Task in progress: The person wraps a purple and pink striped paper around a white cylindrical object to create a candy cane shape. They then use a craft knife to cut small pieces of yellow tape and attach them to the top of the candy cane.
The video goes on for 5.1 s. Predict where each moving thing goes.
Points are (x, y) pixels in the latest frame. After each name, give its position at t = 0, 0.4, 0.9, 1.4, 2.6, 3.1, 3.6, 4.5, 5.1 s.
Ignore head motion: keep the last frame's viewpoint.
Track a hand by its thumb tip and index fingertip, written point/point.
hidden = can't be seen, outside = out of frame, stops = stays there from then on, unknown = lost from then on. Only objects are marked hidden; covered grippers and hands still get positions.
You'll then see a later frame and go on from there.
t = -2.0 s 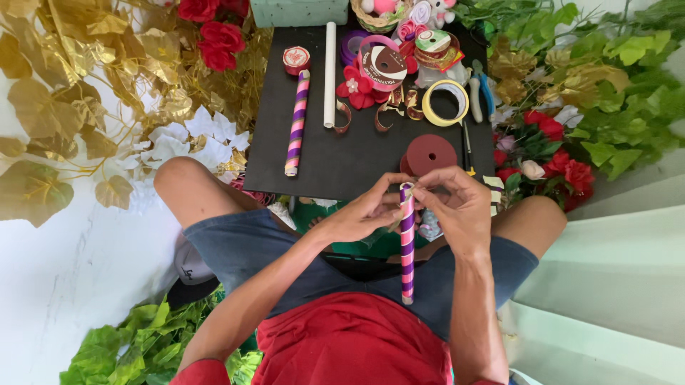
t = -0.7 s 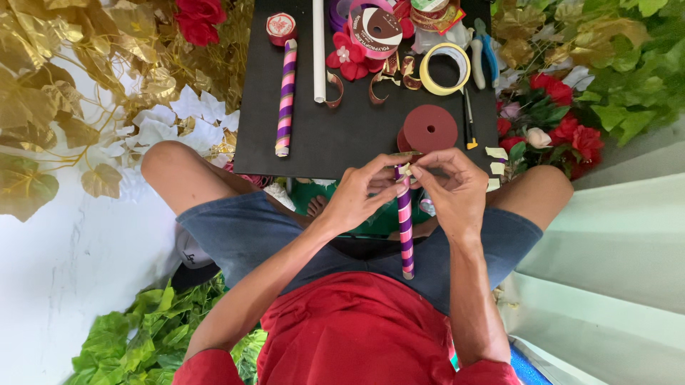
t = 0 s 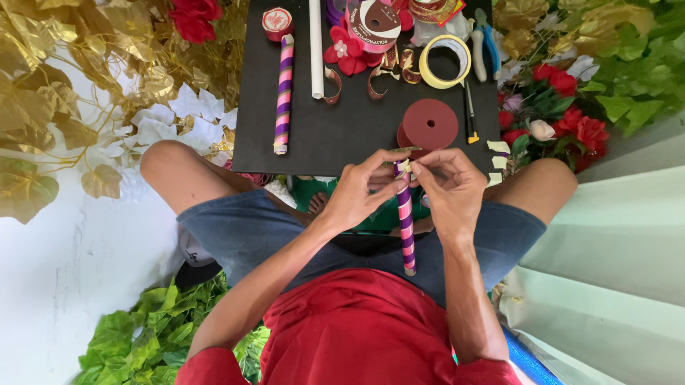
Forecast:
small piece of yellow tape: (405, 167) (404, 167) (404, 167) (404, 167) (403, 168) (405, 171) (401, 176) (409, 183) (408, 183)
left hand: (407, 185)/(413, 155) (409, 179)/(411, 158) (388, 166)/(408, 159) (409, 182)/(413, 158) (409, 178)/(412, 161) (399, 179)/(402, 160) (401, 184)/(402, 168) (407, 190)/(408, 172) (406, 191)/(406, 175)
right hand: (412, 164)/(420, 161) (409, 165)/(418, 161) (413, 163)/(420, 160) (413, 163)/(422, 160) (412, 165)/(420, 162) (420, 165)/(431, 154) (407, 172)/(409, 172) (423, 183)/(422, 184) (416, 181)/(418, 183)

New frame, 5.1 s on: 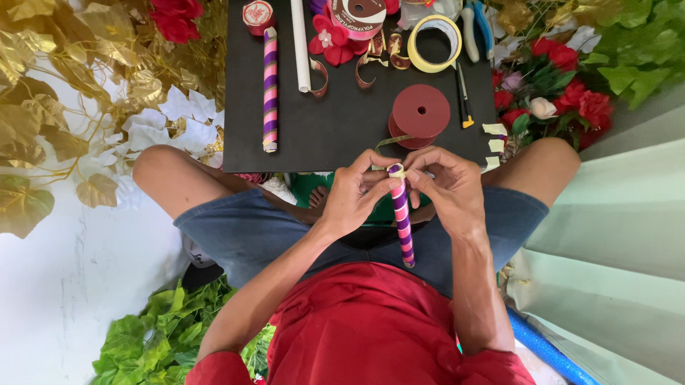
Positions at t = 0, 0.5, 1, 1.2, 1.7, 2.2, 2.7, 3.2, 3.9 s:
purple and pink striped tube: (402, 216) (402, 216) (403, 218) (403, 218) (403, 219) (404, 217) (404, 204) (398, 207) (418, 176)
small piece of yellow tape: (399, 174) (397, 174) (396, 175) (397, 175) (399, 178) (401, 174) (401, 175) (384, 151) (409, 101)
thin green-gold ribbon: (390, 140) (390, 141) (390, 142) (389, 142) (389, 140) (389, 140) (389, 140) (395, 140) (402, 120)
left hand: (397, 182)/(397, 165) (399, 182)/(397, 165) (400, 183)/(398, 165) (400, 183)/(399, 166) (400, 188)/(401, 169) (402, 184)/(404, 165) (402, 184)/(402, 164) (389, 160)/(391, 143) (402, 133)/(404, 129)
right hand: (407, 172)/(409, 173) (404, 175)/(408, 175) (402, 175)/(408, 173) (400, 175)/(408, 171) (407, 170)/(408, 174) (415, 160)/(417, 158) (403, 190)/(409, 162) (404, 198)/(422, 152) (413, 186)/(409, 171)

